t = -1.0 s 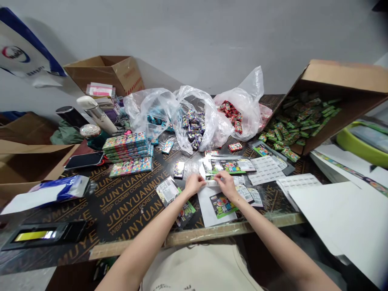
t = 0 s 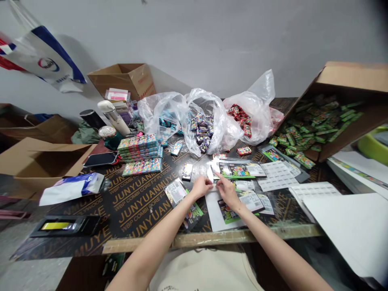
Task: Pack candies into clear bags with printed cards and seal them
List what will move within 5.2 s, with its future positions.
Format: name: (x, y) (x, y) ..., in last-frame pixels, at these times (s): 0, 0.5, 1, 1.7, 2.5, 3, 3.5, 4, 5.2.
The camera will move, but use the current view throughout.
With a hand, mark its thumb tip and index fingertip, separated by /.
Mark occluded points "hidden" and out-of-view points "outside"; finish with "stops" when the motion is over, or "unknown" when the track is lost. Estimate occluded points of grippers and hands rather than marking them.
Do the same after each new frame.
clear candy bag with printed card: (182, 202) (195, 205) (200, 199) (194, 213) (187, 205) (190, 194) (191, 212) (189, 211) (157, 171)
white sticker backing sheet: (217, 210) (224, 207) (246, 202) stops
flat clear bag with printed card: (239, 206) (242, 207) (272, 205) stops
left hand: (212, 186)/(211, 184) (179, 191)/(178, 188) (191, 198)/(189, 191) (191, 197)/(193, 195) (181, 186)/(179, 182) (176, 198)/(165, 181) (191, 194)/(194, 188) (189, 193)/(194, 190) (155, 184)/(156, 174)
right hand: (220, 186)/(216, 173) (219, 180)/(222, 165) (204, 215)/(200, 189) (196, 188)/(198, 160) (202, 177)/(213, 159) (200, 188)/(206, 161) (199, 179)/(199, 172) (203, 179)/(202, 173) (222, 175)/(227, 159)

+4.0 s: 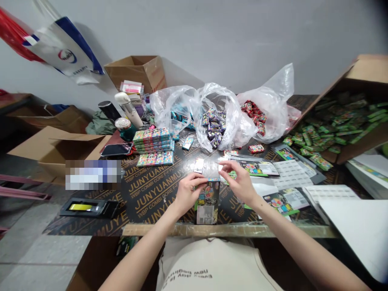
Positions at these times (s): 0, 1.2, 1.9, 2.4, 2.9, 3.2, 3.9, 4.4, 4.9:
clear candy bag with printed card: (207, 202) (175, 163) (154, 158) stops
clear candy bag with printed card: (258, 168) (258, 168) (253, 169) (203, 195) (205, 200) (201, 205) (210, 186) (212, 196) (213, 198)
left hand: (206, 185)/(211, 182) (173, 175)/(174, 165) (196, 173)/(188, 156) (203, 186)/(215, 179) (210, 202)/(215, 194) (205, 192)/(209, 190) (204, 187)/(205, 182) (201, 172)/(205, 174) (211, 181)/(211, 180)
right hand: (222, 172)/(220, 166) (235, 171)/(240, 155) (229, 165)/(225, 163) (225, 167)/(222, 159) (215, 203)/(212, 188) (212, 182)/(215, 160) (212, 196)/(207, 189) (223, 172)/(218, 174) (223, 178)/(219, 175)

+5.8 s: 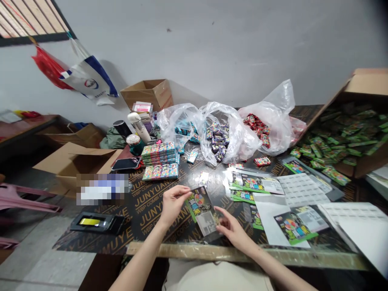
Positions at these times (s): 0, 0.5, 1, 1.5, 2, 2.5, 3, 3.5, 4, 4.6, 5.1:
clear candy bag with printed card: (203, 213) (186, 214) (184, 214) (184, 217) (187, 210) (186, 208) (181, 218) (185, 214) (195, 209) (197, 210) (187, 213)
blue candy packet: (193, 155) (191, 154) (186, 185) (210, 198) (214, 209) hidden hidden hidden hidden hidden hidden
purple candy packet: (204, 179) (204, 179) (204, 179) (204, 179) (204, 179) (204, 179) (205, 213) (213, 199) (215, 205) hidden hidden
red candy packet: (263, 162) (263, 162) (263, 162) (263, 162) (263, 162) (263, 162) (263, 162) (263, 162) (263, 162) (260, 159) (222, 200)
left hand: (190, 193)/(190, 192) (169, 205)/(166, 203) (192, 181)/(186, 174) (203, 217)/(199, 191) (195, 222)/(194, 191) (194, 222)/(190, 190) (198, 207)/(201, 200) (207, 214)/(203, 193) (198, 221)/(197, 191) (199, 217)/(203, 194) (222, 192)/(224, 191)
right hand: (218, 220)/(216, 200) (189, 163)/(190, 148) (201, 204)/(203, 188) (215, 211)/(214, 188) (220, 222)/(216, 196) (210, 197)/(209, 181) (215, 214)/(199, 188) (216, 212)/(214, 186) (217, 223)/(215, 190) (259, 159)/(268, 149) (231, 210)/(225, 188)

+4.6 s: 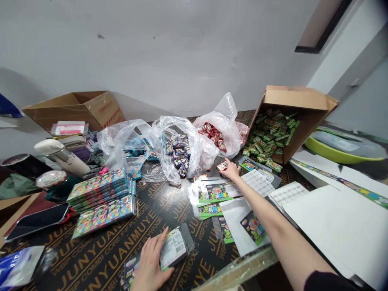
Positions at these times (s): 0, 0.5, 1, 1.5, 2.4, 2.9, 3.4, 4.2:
clear candy bag with printed card: (161, 257) (145, 272) (145, 272) (167, 259) (160, 255) stops
red candy packet: (222, 167) (187, 233) (184, 248) (192, 248) hidden hidden hidden hidden
green candy packet: hidden hidden hidden hidden hidden hidden (219, 177) (180, 238)
left hand: (165, 265)/(167, 231) (184, 227)/(187, 222) (184, 254)/(175, 224) (169, 283)/(162, 233) unknown
right hand: (220, 168)/(225, 157) (195, 251)/(187, 219) (193, 267)/(180, 234) (197, 272)/(184, 223) (258, 157)/(270, 152) (259, 156)/(267, 151) (221, 189)/(216, 172) (199, 244)/(189, 217)

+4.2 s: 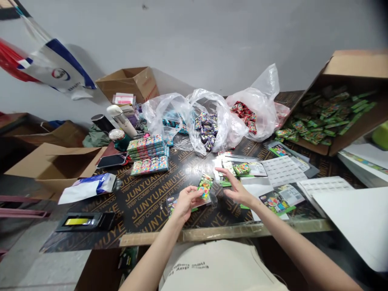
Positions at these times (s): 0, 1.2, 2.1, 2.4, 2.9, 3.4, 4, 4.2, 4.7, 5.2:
clear candy bag with printed card: (185, 203) (193, 200) (213, 202) (214, 202) stops
green candy packet: (205, 187) (214, 196) hidden hidden hidden hidden hidden hidden hidden hidden
left hand: (205, 192)/(201, 192) (197, 212)/(196, 182) (203, 178)/(203, 177) (209, 180)/(207, 181) (212, 184)/(212, 186) (210, 183)/(217, 181) (216, 184)/(222, 182) (214, 184)/(223, 182) (212, 188)/(212, 188) (211, 187)/(210, 189)
right hand: (221, 193)/(214, 172) (217, 207)/(213, 183) (218, 176)/(218, 168) (220, 179)/(217, 177) (222, 182)/(219, 181) (266, 173)/(264, 174) (264, 181)/(261, 183) (266, 180)/(263, 181) (218, 178)/(221, 180) (212, 181)/(216, 183)

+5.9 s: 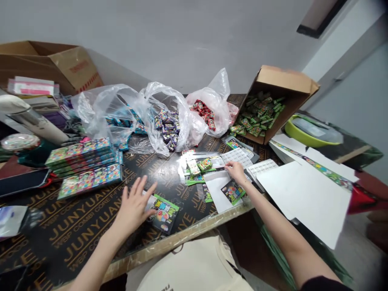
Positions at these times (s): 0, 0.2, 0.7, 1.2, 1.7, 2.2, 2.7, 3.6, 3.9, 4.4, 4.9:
clear candy bag with printed card: (159, 212) (155, 211) (164, 201) (164, 217) (160, 220) (161, 211) (78, 182) stops
clear candy bag with printed card: (212, 164) (212, 164) (212, 164) (212, 164) (212, 164) (212, 164) (212, 164) (200, 165) (168, 178) (151, 219) (149, 222)
green candy packet: (193, 167) (193, 167) (193, 167) (193, 167) (193, 167) (193, 167) (193, 167) (157, 173) (142, 169) stops
green candy packet: (205, 165) (205, 165) (205, 165) (205, 165) (205, 165) (205, 165) (194, 167) (169, 171) (153, 170) stops
left hand: (153, 206)/(156, 187) (159, 222)/(169, 201) (164, 187)/(166, 175) (166, 193)/(169, 191) (167, 196)/(166, 197) (162, 200)/(162, 192) (111, 184)/(112, 173) (175, 190)/(174, 175) (170, 179)/(163, 164) (156, 203)/(170, 192) (151, 199)/(161, 194)
right hand: (226, 166)/(225, 168) (226, 173)/(225, 172) (226, 174)/(225, 176) (180, 174)/(183, 175) (166, 188)/(172, 188) (185, 171)/(185, 164) unknown

